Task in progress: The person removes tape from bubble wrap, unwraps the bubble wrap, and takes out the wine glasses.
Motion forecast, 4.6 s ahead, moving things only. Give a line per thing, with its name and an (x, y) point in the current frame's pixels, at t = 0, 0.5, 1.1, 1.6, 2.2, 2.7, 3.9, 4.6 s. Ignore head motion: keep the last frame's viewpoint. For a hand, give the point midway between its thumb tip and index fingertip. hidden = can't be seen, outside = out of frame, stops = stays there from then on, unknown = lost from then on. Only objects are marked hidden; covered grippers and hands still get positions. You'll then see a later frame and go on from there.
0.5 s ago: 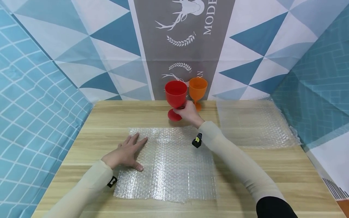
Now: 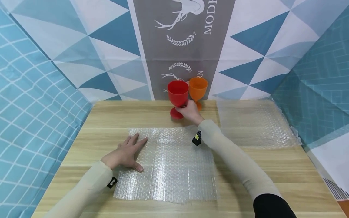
right hand: (173, 105) (174, 105) (175, 104) (176, 105) (175, 105) (176, 104) (177, 107) (174, 132)

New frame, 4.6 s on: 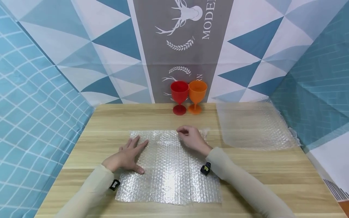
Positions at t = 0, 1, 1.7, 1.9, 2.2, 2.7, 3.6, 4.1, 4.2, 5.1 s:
clear bubble wrap sheet: (170, 166) (170, 166) (170, 166) (168, 165) (168, 164) (168, 162) (172, 147) (169, 147) (168, 146) (178, 130)
left hand: (142, 157) (142, 157) (141, 157) (139, 157) (134, 153) (119, 143) (134, 161) (131, 160) (131, 159) (137, 146)
right hand: (175, 133) (200, 162) (206, 166) (205, 168) (205, 166) (207, 158) (211, 150) (207, 158) (207, 158) (221, 142)

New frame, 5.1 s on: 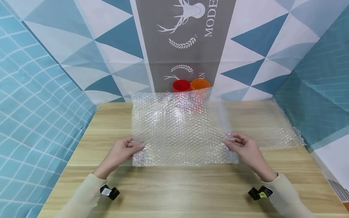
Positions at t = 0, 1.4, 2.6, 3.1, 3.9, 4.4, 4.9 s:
clear bubble wrap sheet: (180, 129) (210, 120) (226, 118) (229, 117) (245, 120) (253, 120) (259, 122)
left hand: (139, 145) (169, 135) (183, 130) (188, 130) (202, 136) (212, 137) (219, 136)
right hand: (224, 141) (252, 129) (265, 133) (271, 139) (288, 139) (296, 139) (302, 141)

